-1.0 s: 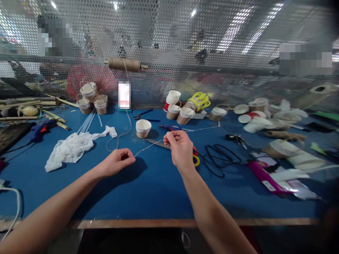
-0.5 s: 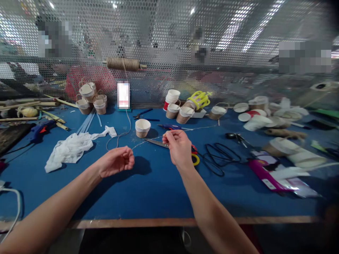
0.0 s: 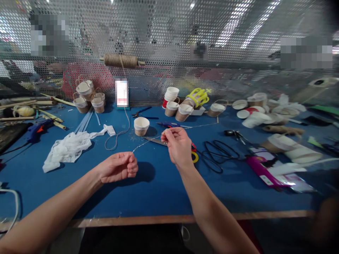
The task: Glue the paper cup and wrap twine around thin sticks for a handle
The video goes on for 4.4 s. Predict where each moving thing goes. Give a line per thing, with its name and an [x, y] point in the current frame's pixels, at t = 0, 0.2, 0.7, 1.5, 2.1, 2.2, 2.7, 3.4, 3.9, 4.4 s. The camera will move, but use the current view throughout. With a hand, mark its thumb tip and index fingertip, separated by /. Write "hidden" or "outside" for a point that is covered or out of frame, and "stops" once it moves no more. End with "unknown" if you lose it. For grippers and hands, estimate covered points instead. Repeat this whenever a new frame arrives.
thin metal wire: [159, 137] [160, 139] [157, 137] [159, 137] [156, 140] [155, 140] [155, 142] [153, 138] stops
left hand: [132, 157]/[130, 163] [137, 160]/[132, 166] [129, 148]/[128, 156] [132, 155]/[130, 162] [128, 154]/[126, 160] [130, 156]/[127, 162] [133, 161]/[130, 165] [138, 160]/[131, 169] [136, 163]/[130, 171] [139, 163]/[140, 165]
right hand: [166, 129]/[169, 131] [165, 129]/[168, 131] [163, 130]/[166, 132] [166, 129]/[170, 131] [161, 132]/[163, 134] [160, 132]/[163, 134] [159, 133]/[162, 134] [139, 148]/[141, 151] [139, 150]/[141, 153] [146, 143]/[147, 146]

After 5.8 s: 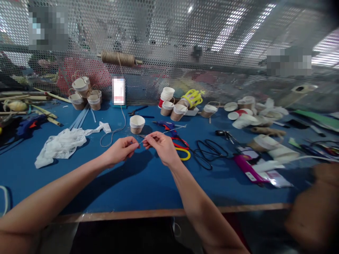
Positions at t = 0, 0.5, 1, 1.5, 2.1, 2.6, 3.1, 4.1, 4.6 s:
thin metal wire: [144, 140] [142, 144] [141, 145] [144, 143] [146, 144] [146, 145] [145, 150] [137, 149] [138, 150]
left hand: [141, 144]/[138, 149] [140, 145]/[136, 150] [139, 146]/[136, 151] [138, 146]/[135, 152] [139, 148]/[141, 152] [138, 151]/[139, 155] [140, 153]/[141, 158] [135, 153]/[134, 160] [136, 155]/[135, 162]
right hand: [144, 137]/[145, 139] [145, 137]/[144, 143] [144, 137]/[144, 144] [157, 129]/[155, 132] [154, 132]/[151, 135] [170, 124]/[166, 125] [172, 122]/[169, 123] [139, 142]/[139, 146] [138, 142]/[139, 148]

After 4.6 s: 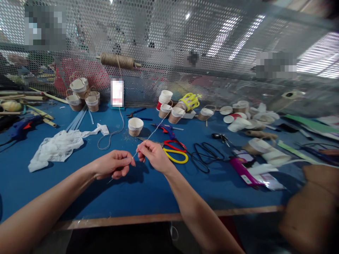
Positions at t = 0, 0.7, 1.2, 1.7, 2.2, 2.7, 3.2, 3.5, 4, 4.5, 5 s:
thin metal wire: [136, 153] [137, 151] [145, 147] [149, 150] [146, 142] [141, 139] [136, 169] [137, 170] [128, 170] [131, 158] [128, 152]
left hand: [134, 159]/[133, 165] [132, 159]/[131, 164] [131, 162]/[129, 168] [133, 166]/[131, 172] [124, 154]/[127, 153] [113, 131]/[117, 133] [133, 153]/[130, 162] [134, 155]/[130, 166] [132, 150]/[129, 150] [127, 144]/[123, 145] [126, 143]/[122, 145]
right hand: [137, 145]/[138, 151] [144, 139]/[144, 142] [156, 133]/[154, 135] [166, 129]/[164, 132] [172, 124]/[167, 127] [167, 126]/[166, 128] [132, 153]/[126, 150] [130, 153]/[126, 150] [127, 156]/[126, 158] [131, 151]/[122, 164] [128, 153]/[125, 163]

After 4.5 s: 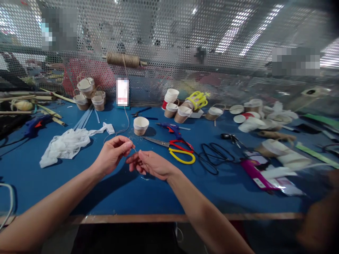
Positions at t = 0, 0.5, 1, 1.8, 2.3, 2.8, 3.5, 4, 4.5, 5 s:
thin metal wire: [137, 157] [134, 151] [133, 152] [133, 151] [132, 152] [131, 152] stops
left hand: [133, 143]/[129, 144] [132, 142]/[129, 144] [133, 142]/[129, 145] [133, 143]/[130, 145] [133, 143]/[129, 146] [131, 141]/[126, 144] [130, 140]/[126, 143] [123, 135]/[118, 137] [122, 133]/[117, 136] [118, 130]/[113, 134]
right hand: [137, 150]/[128, 163] [134, 152]/[131, 162] [132, 153]/[133, 162] [132, 152]/[132, 163] [131, 154]/[130, 164] [131, 153]/[134, 156] [133, 151]/[133, 157] [136, 150]/[132, 166] [135, 154]/[136, 162] [135, 156]/[136, 166]

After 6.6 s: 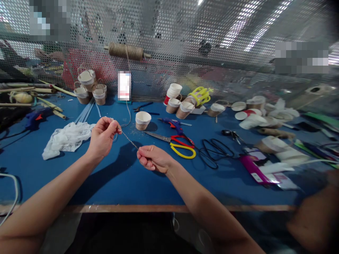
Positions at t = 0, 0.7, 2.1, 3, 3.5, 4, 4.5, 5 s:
thin metal wire: [131, 141] [130, 139] [134, 139] [140, 141] [141, 143] [143, 136] [140, 136] [138, 138]
blue-handled pliers: [141, 109] [141, 109] [141, 109] [156, 136] [155, 135] [153, 140] [148, 144] [148, 146]
left hand: [119, 121]/[112, 125] [118, 121]/[113, 125] [132, 137]/[134, 143] [140, 141]/[131, 152] [143, 144]/[140, 153] [140, 133]/[145, 138] [142, 136]/[139, 143] [140, 140]/[137, 147]
right hand: [137, 148]/[139, 157] [139, 140]/[135, 154] [145, 108]/[146, 105] [153, 138]/[158, 139] [151, 146]/[142, 134] [150, 146]/[146, 131] [148, 152]/[143, 134] [148, 154]/[142, 138]

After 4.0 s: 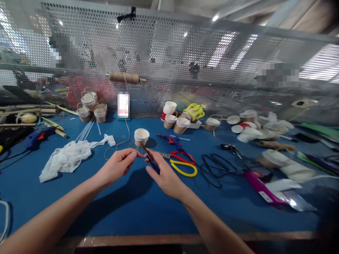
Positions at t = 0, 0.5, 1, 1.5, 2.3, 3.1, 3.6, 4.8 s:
thin metal wire: [140, 155] [137, 155] [136, 157] [135, 156] [138, 155] [136, 156] [138, 155] [128, 171]
blue-handled pliers: [150, 158] [146, 162] [146, 165] [146, 164] [147, 163] [147, 165] stops
left hand: [137, 152]/[142, 157] [139, 155]/[137, 162] [137, 160]/[135, 167] [137, 156]/[135, 164] [138, 157]/[139, 164] [138, 157]/[140, 163] [138, 157]/[139, 163] [136, 162]/[138, 168]
right hand: [147, 165]/[144, 149] [146, 171]/[141, 152] [146, 174]/[139, 156] [146, 171]/[140, 156] [146, 170]/[141, 154] [146, 171]/[141, 158] [145, 171]/[140, 156] [145, 172]/[140, 160]

